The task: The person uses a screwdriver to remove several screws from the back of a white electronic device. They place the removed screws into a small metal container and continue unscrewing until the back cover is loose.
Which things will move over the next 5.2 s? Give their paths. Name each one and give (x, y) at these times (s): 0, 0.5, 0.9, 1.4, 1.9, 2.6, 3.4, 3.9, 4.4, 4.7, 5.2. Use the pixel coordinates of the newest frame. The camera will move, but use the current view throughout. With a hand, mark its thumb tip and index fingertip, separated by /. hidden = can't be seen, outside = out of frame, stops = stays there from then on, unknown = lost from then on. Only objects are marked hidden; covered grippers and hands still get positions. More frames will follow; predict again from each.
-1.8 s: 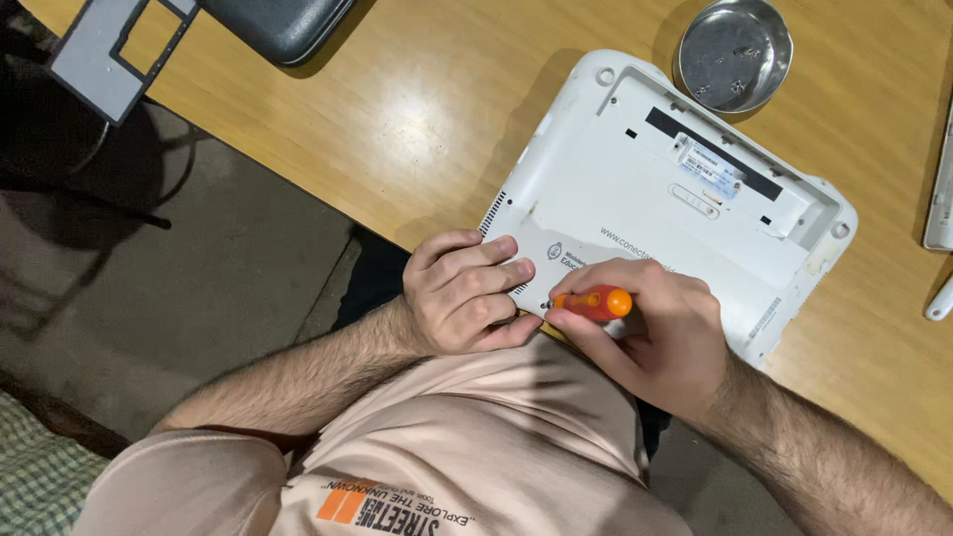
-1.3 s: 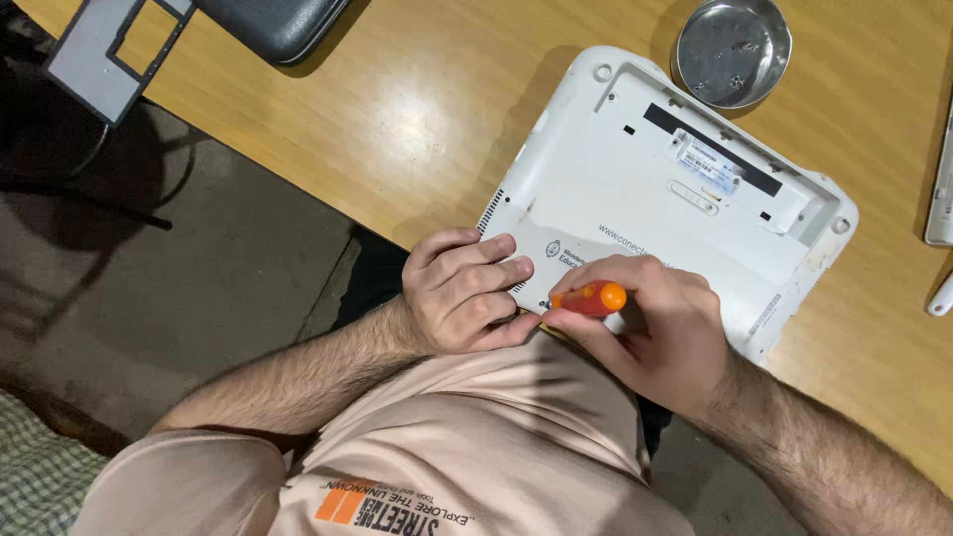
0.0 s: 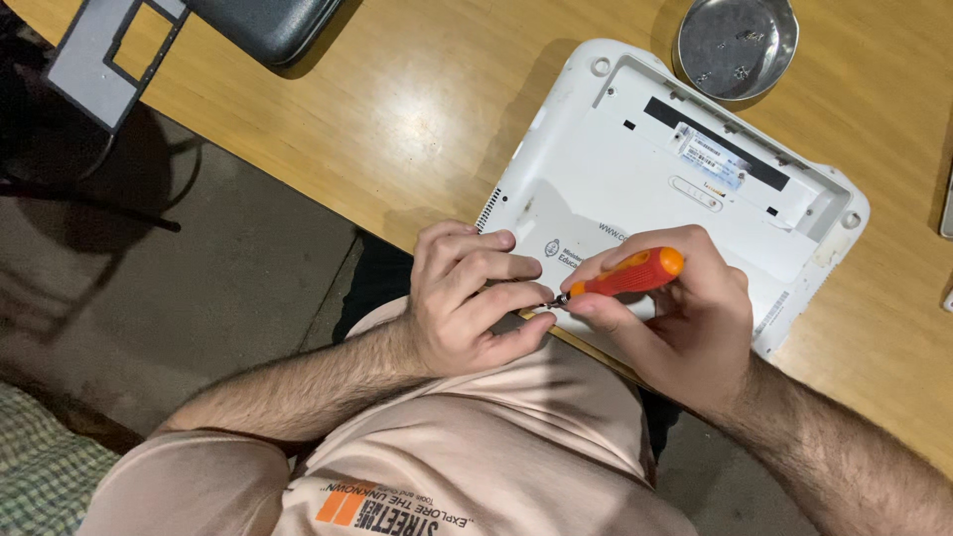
orange and red screwdriver: (622, 275) (620, 287) (620, 294) (615, 298) (591, 309) (582, 312) (577, 338) (579, 323) (573, 323) (563, 322) (572, 320)
left hand: (555, 313)/(542, 293) (554, 302)/(539, 299) (553, 300)/(537, 300) (547, 318)/(528, 295) (543, 320)/(524, 300) (546, 322)/(520, 300) (572, 353)/(594, 316) (559, 323)/(567, 301) (561, 337)/(568, 306) (564, 343)/(567, 305) (555, 338)/(574, 308)
right hand: (572, 302)/(615, 268) (566, 310)/(611, 273) (566, 316)/(610, 278) (566, 314)/(604, 279) (545, 323)/(572, 296) (536, 329)/(569, 301) (606, 349)/(589, 321) (552, 348)/(595, 319) (564, 355)/(594, 318) (551, 355)/(591, 329) (563, 364)/(596, 329)

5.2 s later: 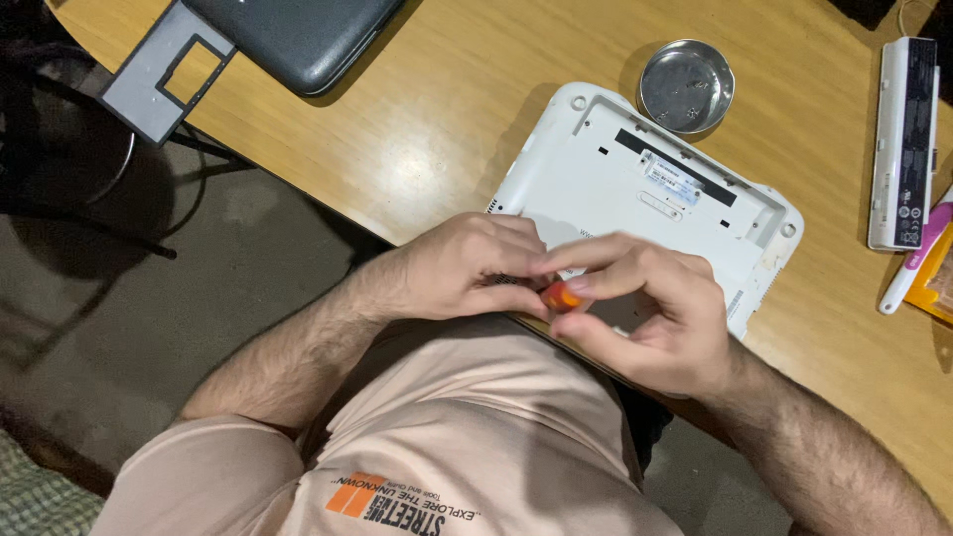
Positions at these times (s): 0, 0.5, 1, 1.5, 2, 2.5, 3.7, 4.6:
orange and red screwdriver: (560, 296) (551, 304) (562, 299) (535, 302) (559, 307) (555, 306) (561, 299) (571, 295)
left hand: (545, 315)/(561, 293) (541, 320)/(532, 304) (549, 324)/(546, 292) (546, 313)/(538, 310) (550, 326)/(550, 290) (545, 324)/(546, 311) (552, 319)/(552, 298) (529, 313)/(540, 267)
right hand: (553, 327)/(579, 296) (544, 327)/(563, 301) (544, 323)/(586, 299) (553, 313)/(538, 304) (539, 327)/(550, 301) (549, 324)/(565, 303) (538, 319)/(581, 298) (563, 308)/(560, 270)

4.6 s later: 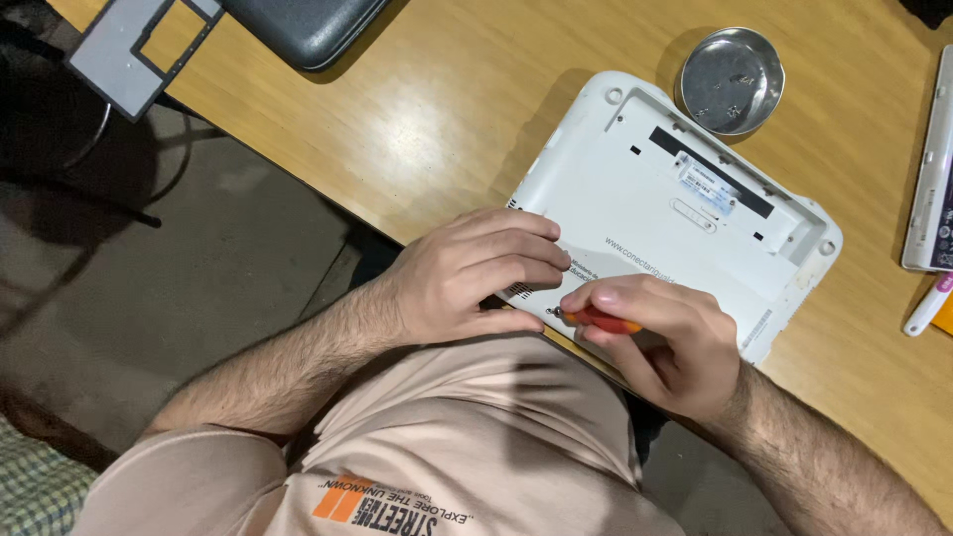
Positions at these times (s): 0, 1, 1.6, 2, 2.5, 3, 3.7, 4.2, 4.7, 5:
orange and red screwdriver: (599, 319) (563, 337) (568, 337) (582, 333) (617, 354) (748, 266) (844, 107) (833, 105) (854, 91) (860, 96)
left hand: (550, 333)/(563, 282) (544, 333)/(557, 285) (546, 333)/(556, 287) (551, 331)/(558, 288) (560, 356)/(568, 287) (742, 130)/(716, 138) (705, 117)/(701, 101) (708, 114)/(700, 103) (707, 117)/(699, 105) (712, 109)/(703, 100)
right hand: (587, 330)/(589, 292) (570, 348)/(546, 329) (573, 335)/(555, 334) (573, 338)/(558, 329) (575, 350)/(614, 327) (704, 283)/(732, 226) (837, 121)/(875, 94) (823, 121)/(860, 90) (853, 103)/(887, 76) (862, 101)/(891, 87)

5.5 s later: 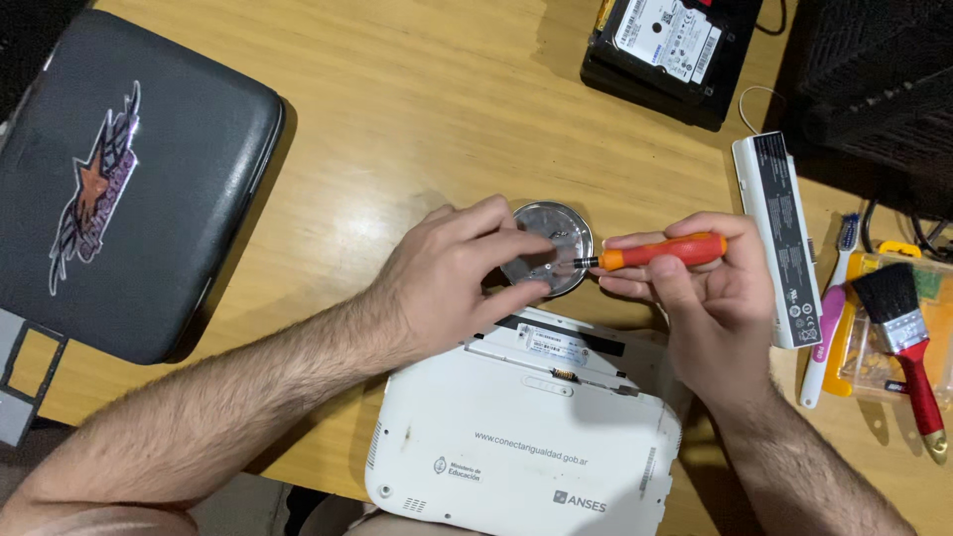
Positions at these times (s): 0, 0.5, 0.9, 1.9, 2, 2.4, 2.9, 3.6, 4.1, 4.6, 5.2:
orange and red screwdriver: (652, 255) (649, 258) (644, 265) (632, 287) (629, 296) (637, 290) (659, 358) outside outside outside outside
tiny metal screw: (555, 265) (545, 269) (544, 276) (539, 287) (537, 286) (538, 281) (551, 400) outside outside outside outside
left hand: (543, 288)/(550, 243) (543, 286)/(541, 254) (536, 272)/(535, 271) (538, 282)/(524, 282) (535, 280)/(523, 280) (542, 289)/(536, 265) (518, 462)/(502, 419) outside/(530, 513) outside/(539, 535) outside/(539, 533) outside/(540, 532)
right hand: (661, 256)/(673, 237) (657, 261)/(670, 241) (648, 270)/(661, 251) (631, 298)/(657, 273) (628, 303)/(652, 286) (640, 299)/(664, 281) (659, 359)/(681, 333) outside outside outside outside

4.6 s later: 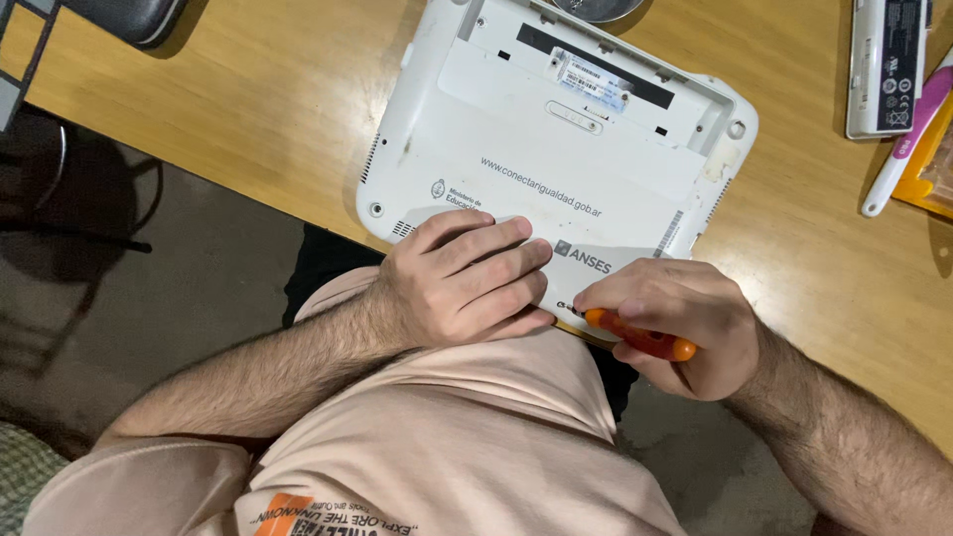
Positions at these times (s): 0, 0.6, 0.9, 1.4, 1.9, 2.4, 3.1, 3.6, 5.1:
orange and red screwdriver: (637, 335) (628, 345) (626, 350) (627, 350) (631, 320) (623, 334) (622, 331) (619, 320) (611, 322)
right hand: (621, 350)/(617, 306) (601, 345)/(602, 329) (604, 357)/(615, 335) (604, 356)/(616, 333) (619, 335)/(623, 295) (597, 342)/(590, 327) (604, 352)/(594, 314) (594, 342)/(602, 320) (579, 337)/(590, 314)

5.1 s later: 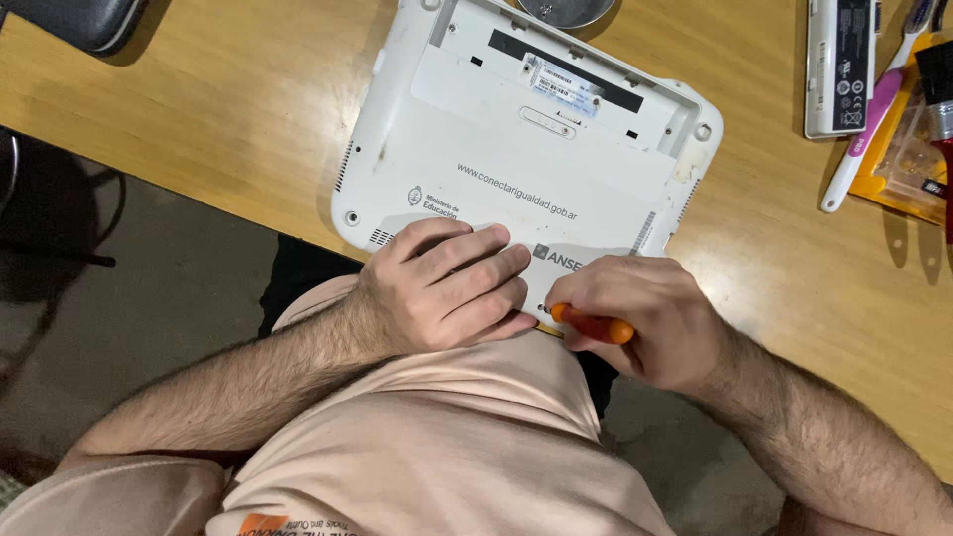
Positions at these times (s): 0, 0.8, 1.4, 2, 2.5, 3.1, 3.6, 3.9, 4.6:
orange and red screwdriver: (591, 323) (578, 316) (577, 329) (567, 332) (567, 319) (574, 320) (580, 321) (558, 324) (583, 326)
left hand: (537, 321)/(519, 288) (541, 318)/(521, 287) (574, 350)/(569, 314) (567, 344)/(562, 315) (578, 359)/(559, 304) (562, 348)/(538, 317) (571, 344)/(550, 309) (571, 355)/(553, 316) (568, 341)/(552, 316)
right hand: (561, 340)/(571, 316) (582, 336)/(594, 346) (567, 354)/(596, 342) (575, 352)/(563, 339) (564, 344)/(578, 328) (553, 344)/(539, 343) (554, 355)/(590, 331) (554, 356)/(565, 336) (557, 364)/(575, 330)

